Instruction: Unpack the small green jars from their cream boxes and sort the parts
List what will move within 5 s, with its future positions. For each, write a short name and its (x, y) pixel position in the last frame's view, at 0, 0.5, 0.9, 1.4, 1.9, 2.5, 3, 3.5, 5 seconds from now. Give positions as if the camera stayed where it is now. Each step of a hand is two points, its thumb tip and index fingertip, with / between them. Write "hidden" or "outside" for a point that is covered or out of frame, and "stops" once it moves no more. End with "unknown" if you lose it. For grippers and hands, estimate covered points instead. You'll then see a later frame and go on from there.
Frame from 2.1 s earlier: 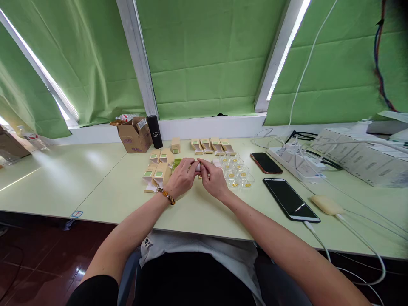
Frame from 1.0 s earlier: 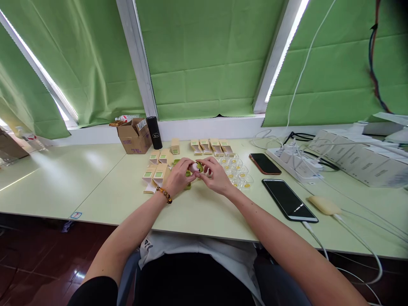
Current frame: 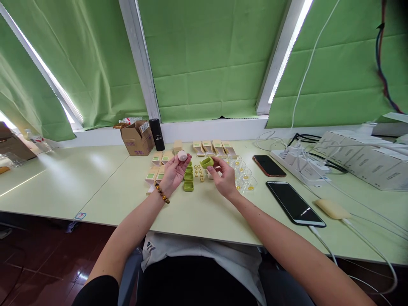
white rounded jar insert: (182, 156) (212, 173) (213, 174) (213, 177) (213, 180) hidden hidden hidden hidden
green square jar lid: (207, 162) (226, 150) (223, 151) (220, 153) (209, 160) (201, 166) (203, 168) stops
left hand: (179, 153)/(183, 154) (208, 176)/(208, 170) (214, 182)/(213, 186) (215, 182)/(214, 182) (191, 164)/(196, 164) (196, 172)/(196, 159) (197, 174)/(199, 161) (197, 172)/(200, 165) (197, 171)/(195, 167)
right hand: (208, 165)/(209, 159) (226, 154)/(228, 147) (223, 155)/(225, 147) (220, 157)/(222, 149) (211, 165)/(212, 153) (200, 175)/(205, 161) (203, 173)/(206, 163) (202, 176)/(202, 164) (201, 173)/(198, 161)

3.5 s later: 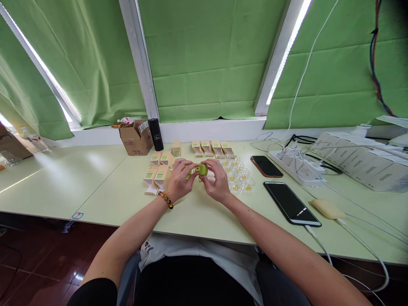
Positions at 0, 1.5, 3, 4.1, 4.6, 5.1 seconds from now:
green square jar lid: (202, 170) (200, 170) (197, 173) (190, 164) (186, 159) (184, 159)
left hand: (196, 172)/(199, 165) (196, 171)/(194, 167) (197, 175)/(200, 168) (190, 168)/(189, 161) (186, 164)/(182, 156) (181, 157)/(182, 163)
right hand: (201, 176)/(201, 165) (200, 173)/(196, 161) (205, 170)/(200, 172) (202, 174)/(199, 178) (202, 171)/(200, 174) (199, 178)/(198, 183)

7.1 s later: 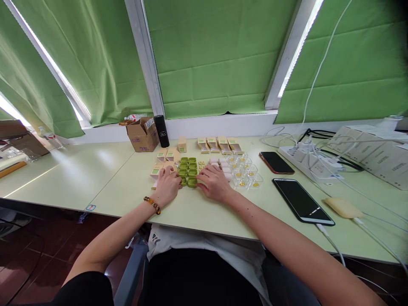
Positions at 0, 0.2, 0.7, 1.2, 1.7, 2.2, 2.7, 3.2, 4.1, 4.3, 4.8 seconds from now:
cream box with green label: (182, 147) (182, 147) (182, 147) (182, 147) (184, 146) (204, 140) (203, 164) (203, 167) stops
left hand: (181, 184)/(180, 186) (180, 184)/(181, 186) (181, 184)/(182, 185) (180, 155)/(180, 149) (191, 151)/(187, 147) (198, 143)/(198, 138) (198, 162)/(197, 159) (206, 170)/(202, 161) (197, 172)/(198, 160) (196, 173)/(202, 162) (196, 172)/(204, 162)
right hand: (196, 182)/(196, 180) (194, 184)/(195, 186) (194, 182)/(196, 185) (192, 191)/(197, 194) (195, 188)/(198, 190) (215, 162)/(219, 149) (200, 174)/(207, 155) (203, 174)/(206, 158) (210, 168)/(210, 157) (206, 172)/(208, 156) (206, 173)/(209, 155)

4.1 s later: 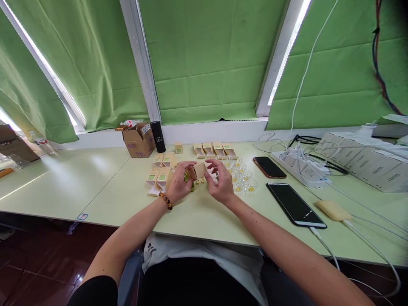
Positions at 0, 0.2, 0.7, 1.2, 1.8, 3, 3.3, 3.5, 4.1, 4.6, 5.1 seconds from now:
cream box with green label: (198, 171) (200, 172) (200, 172) (198, 170) (193, 169) (193, 165) (182, 156) (179, 156) (189, 162) (203, 162) (202, 162)
small clear jar with green lid: hidden hidden hidden hidden (197, 169) (204, 166) (206, 176) (199, 196) (199, 202) stops
left hand: (193, 177)/(194, 165) (192, 178)/(198, 167) (193, 178)/(200, 167) (195, 177)/(193, 163) (194, 177)/(195, 160) (189, 173)/(194, 158) (186, 165)/(177, 150) (179, 160)/(175, 149) (182, 161)/(189, 158) (188, 167)/(191, 159) (196, 172)/(192, 160)
right hand: (206, 173)/(206, 162) (203, 177)/(204, 162) (202, 178)/(204, 160) (212, 167)/(215, 154) (210, 171)/(203, 166) (210, 164)/(212, 166) (206, 169)/(210, 170) (200, 189)/(201, 191) (200, 172)/(199, 171) (205, 168)/(202, 166) (203, 168)/(202, 166)

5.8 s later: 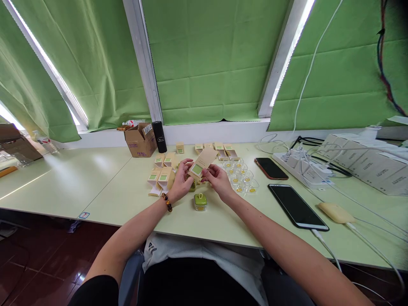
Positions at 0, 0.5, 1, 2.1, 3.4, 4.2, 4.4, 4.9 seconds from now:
cream box with green label: (202, 163) (203, 161) (202, 162) (203, 163) (178, 147) (189, 152) stops
left hand: (198, 177)/(193, 162) (200, 176)/(195, 164) (201, 176)/(194, 164) (196, 171)/(192, 164) (178, 151)/(175, 151) (194, 146)/(188, 147) (193, 146)/(188, 150) (195, 160)/(192, 160)
right hand: (203, 168)/(203, 167) (205, 166)/(204, 167) (206, 165)/(206, 167) (205, 168)/(205, 166) (210, 170)/(210, 169) (205, 176)/(202, 176) stops

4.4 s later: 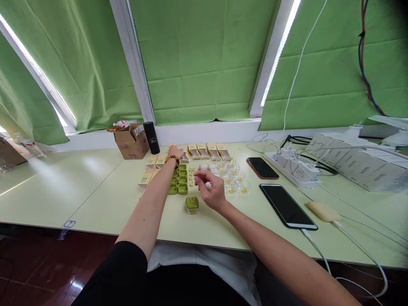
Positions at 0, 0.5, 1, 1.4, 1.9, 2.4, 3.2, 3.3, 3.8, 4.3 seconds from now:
small clear jar with green lid: (192, 205) (192, 205) (192, 205) (192, 205) (193, 193) (191, 173) (188, 175) (190, 172) (193, 170) (190, 176)
left hand: (186, 147)/(181, 151) (188, 161)/(185, 161) (191, 154)/(187, 159) (188, 175)/(193, 169) (194, 203)/(194, 190) (191, 175)/(194, 166) (190, 178)/(189, 162) (191, 178)/(189, 163) (194, 177)/(186, 164) (188, 172)/(189, 170)
right hand: (196, 178)/(194, 178) (196, 178)/(193, 179) (196, 178)/(194, 178) (207, 166)/(206, 166) (206, 167)/(206, 166) (200, 170)/(195, 174) (193, 178)/(196, 165) (197, 175)/(198, 165) (199, 174)/(195, 167) (190, 182)/(192, 170)

